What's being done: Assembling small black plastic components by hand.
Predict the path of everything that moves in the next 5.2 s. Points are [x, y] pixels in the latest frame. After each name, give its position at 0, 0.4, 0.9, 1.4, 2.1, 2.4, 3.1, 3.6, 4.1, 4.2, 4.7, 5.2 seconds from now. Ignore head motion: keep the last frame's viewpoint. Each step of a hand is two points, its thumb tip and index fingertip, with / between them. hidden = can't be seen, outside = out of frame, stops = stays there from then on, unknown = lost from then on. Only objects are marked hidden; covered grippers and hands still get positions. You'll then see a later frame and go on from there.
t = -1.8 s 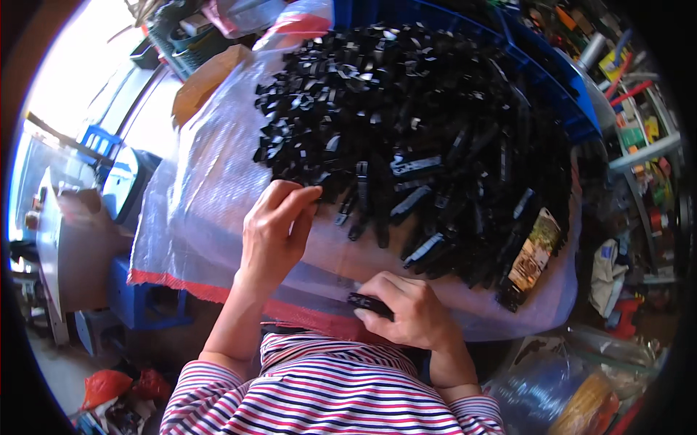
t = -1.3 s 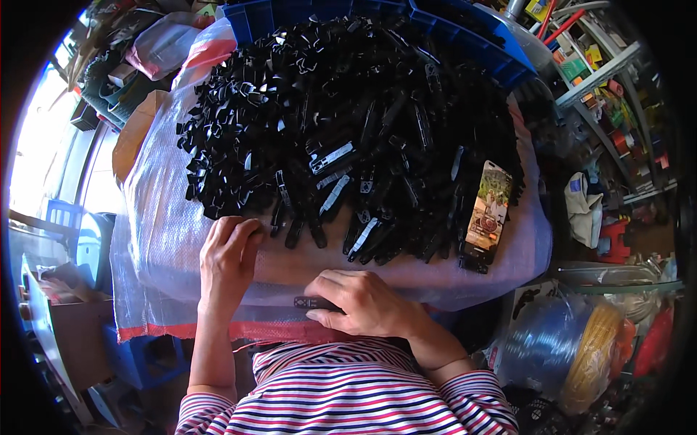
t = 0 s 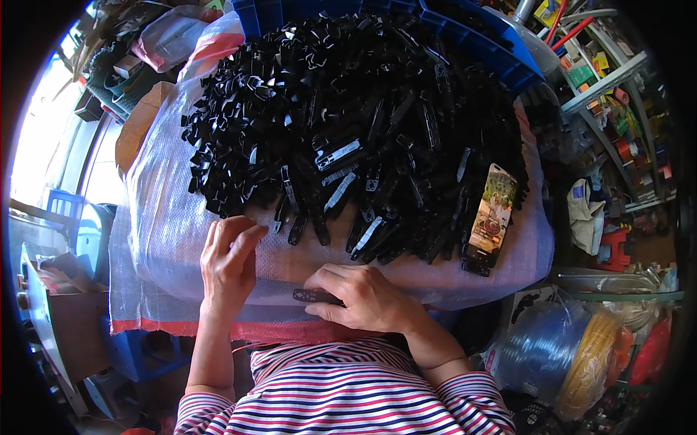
long black plastic piece: [314, 296] [329, 270] [339, 261] [333, 239] [312, 245] [283, 251] [221, 240] [221, 233] [248, 241] [251, 242] [258, 239] [242, 272]
long black plastic piece: hidden hidden hidden hidden hidden hidden [331, 243] [322, 246] [323, 235] [322, 238] [322, 244] [286, 257]
small black plastic clip: hidden [273, 248] [314, 253] [296, 234] [301, 240] hidden hidden hidden hidden hidden hidden hidden
small black plastic clip: hidden hidden hidden hidden hidden hidden [246, 221] [252, 213] [294, 234] [296, 237] [304, 237] hidden
left hand: [249, 245]/[263, 229] [273, 255]/[271, 243] [303, 247]/[312, 240] [283, 221]/[296, 224] [293, 234]/[298, 231] [258, 242]/[273, 232] [240, 223]/[234, 199] [244, 218]/[240, 204] [284, 233]/[291, 224] [283, 230]/[291, 224] [293, 228]/[300, 222] [262, 257]/[274, 243]
right hand: [313, 309]/[316, 288] [307, 293]/[312, 255] [318, 257]/[327, 241] [334, 247]/[334, 220] [318, 252]/[322, 248] [296, 255]/[305, 243] [323, 248]/[332, 228] [312, 253]/[316, 232] [309, 245]/[309, 221] [312, 243]/[313, 219] [328, 248]/[329, 239] [292, 262]/[302, 254]

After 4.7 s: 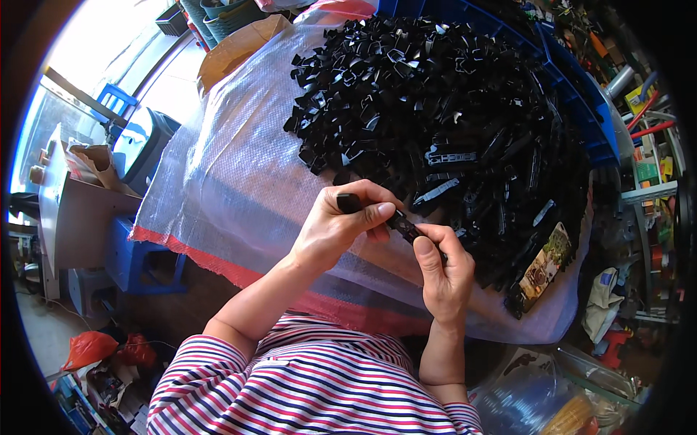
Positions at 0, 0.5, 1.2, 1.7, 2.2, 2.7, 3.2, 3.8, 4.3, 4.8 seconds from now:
long black plastic piece: [348, 203] [323, 229] [323, 179] [322, 184] [333, 197] [341, 199] [338, 228] [250, 148] [288, 163] [354, 196]
long black plastic piece: [412, 233] [373, 232] hidden hidden hidden hidden hidden hidden hidden hidden
long black plastic piece: hidden hidden [410, 210] [414, 240] [402, 230] [403, 231] [390, 237] hidden hidden hidden
long black plastic piece: hidden hidden [393, 209] [393, 209] [393, 209] [393, 209] [393, 209] [383, 213] [402, 234] [409, 242]
small black plastic clip: hidden hidden hidden [360, 194] [381, 212] [385, 215] hidden hidden hidden hidden
left hand: [391, 207]/[396, 204] [356, 223]/[365, 213] [340, 176]/[335, 157] [352, 193]/[362, 176] [371, 193]/[369, 195] [381, 197]/[375, 198] [369, 212]/[366, 210] [279, 148]/[277, 143] [310, 163]/[301, 156] [391, 210]/[388, 205]
right hand: [419, 239]/[416, 231] [376, 239]/[384, 234] [404, 224]/[412, 198] [392, 247]/[411, 232] [398, 239]/[406, 218] [412, 241]/[409, 227] [380, 236]/[388, 235] [396, 222]/[387, 204] [382, 241]/[407, 222] [404, 252]/[409, 222]

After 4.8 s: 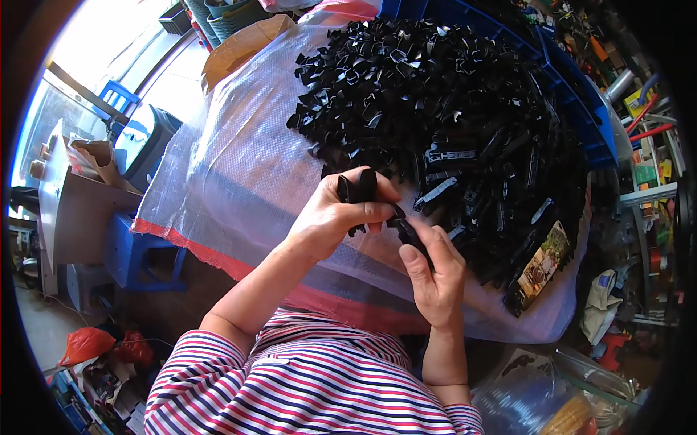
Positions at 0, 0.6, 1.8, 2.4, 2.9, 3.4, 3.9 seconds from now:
long black plastic piece: [356, 190] [359, 190] [421, 200] [547, 162] hidden hidden hidden
long black plastic piece: [376, 185] [376, 185] [376, 185] [376, 185] [376, 185] [392, 204] [413, 230]
small black plastic clip: hidden hidden hidden hidden hidden [351, 177] [375, 192]
left hand: [393, 205]/[390, 200] [394, 200]/[389, 197] [428, 227]/[415, 179] [459, 247]/[465, 188] [312, 165]/[308, 147] [336, 183]/[342, 163] [371, 185]/[379, 169]
right hand: [405, 246]/[409, 218] [423, 244]/[427, 231] [439, 237]/[431, 192] [571, 165]/[543, 130] [549, 111]/[528, 99] [406, 213]/[405, 196] [409, 237]/[416, 221]

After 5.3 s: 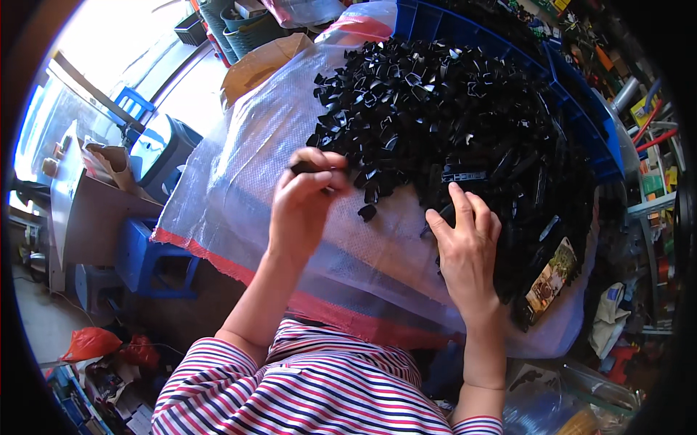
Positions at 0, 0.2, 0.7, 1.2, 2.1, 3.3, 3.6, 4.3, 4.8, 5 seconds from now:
long black plastic piece: [308, 170] [321, 177] [356, 220] [361, 232] [337, 235] [333, 179] [350, 209] [365, 219] [367, 243] [358, 248]
long black plastic piece: hidden [434, 217] [420, 250] [414, 254] [383, 230] hidden hidden hidden hidden hidden
long black plastic piece: hidden hidden hidden hidden hidden [398, 263] [414, 253] [425, 259] [409, 257] [396, 252]
small black plastic clip: hidden hidden hidden hidden hidden hidden [390, 223] [402, 237] hidden hidden
left hand: [329, 175]/[332, 167] [326, 170]/[324, 159] [394, 222]/[399, 219] [401, 229]/[400, 227] [370, 225]/[386, 220] [335, 179]/[338, 163] [383, 226]/[386, 210] [398, 220]/[396, 221] [403, 235]/[394, 234] [396, 241]/[388, 235]
right hand: [439, 229]/[434, 214] [440, 226]/[440, 212] [416, 260]/[422, 243] [423, 264]/[421, 256] [384, 246]/[395, 238] [398, 270]/[406, 251] [392, 258]/[411, 233] [426, 271]/[426, 261] [414, 267]/[405, 272] [399, 260]/[393, 268]

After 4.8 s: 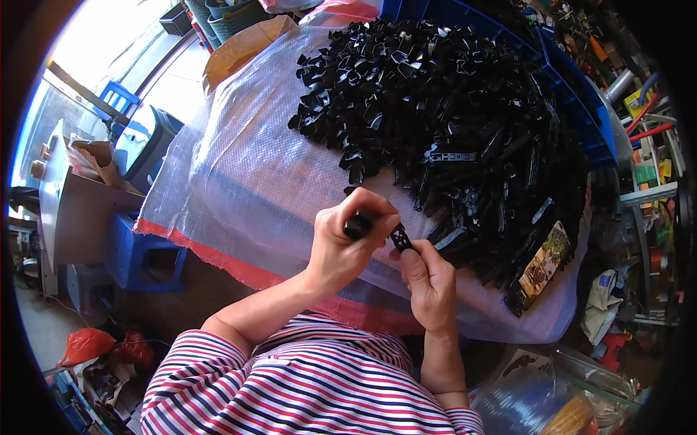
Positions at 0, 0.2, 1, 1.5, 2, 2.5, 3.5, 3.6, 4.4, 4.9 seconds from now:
long black plastic piece: [357, 225] [348, 230] [359, 201] [332, 187] [353, 203] [357, 202] [390, 217] [396, 217] hidden hidden
long black plastic piece: hidden hidden [404, 196] [414, 231] [413, 232] [404, 234] hidden hidden hidden hidden
left hand: [395, 216]/[386, 215] [387, 223]/[379, 217] [349, 204]/[359, 184] [364, 206]/[364, 190] [385, 202]/[385, 204] [396, 216]/[390, 206] [394, 226]/[410, 194] [401, 230]/[414, 196] [374, 176]/[370, 168] [366, 207]/[386, 190]
right hand: [406, 250]/[397, 256] [391, 242]/[384, 251] [418, 204]/[416, 187] [410, 243]/[411, 224] [413, 245]/[416, 228] [415, 243]/[411, 241] [373, 251]/[421, 200] [379, 252]/[428, 201] [581, 123]/[570, 109] [424, 224]/[421, 202]

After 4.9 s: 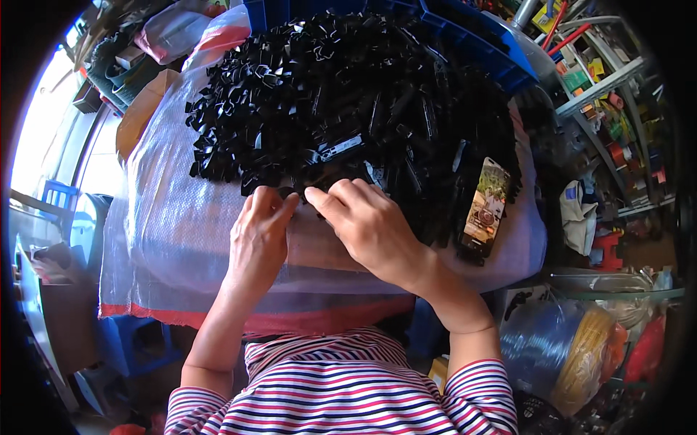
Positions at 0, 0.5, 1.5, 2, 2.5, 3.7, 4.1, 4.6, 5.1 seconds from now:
long black plastic piece: hidden [323, 239] [324, 240] [223, 205] [256, 205] [257, 220] [261, 229] [229, 226] [245, 193]
long black plastic piece: [325, 188] [325, 188] [325, 188] [313, 193] [339, 216] [329, 230] [324, 231] [278, 223] hidden
small black plastic clip: hidden [283, 223] [309, 232] hidden hidden hidden hidden hidden hidden
left hand: [280, 222]/[291, 199] [279, 220]/[286, 205] [303, 219]/[308, 224] [207, 195]/[229, 190] [249, 213]/[250, 198] [288, 212]/[291, 209] [294, 216]/[295, 212] [243, 222]/[260, 208] [240, 198]/[236, 181]
right hand: [335, 218]/[322, 199] [330, 250]/[327, 234] [333, 248]/[333, 240] [317, 201]/[312, 184] [323, 222]/[324, 207] [322, 239]/[324, 219] [322, 235]/[327, 228] [309, 204]/[314, 188] [325, 194]/[315, 172]

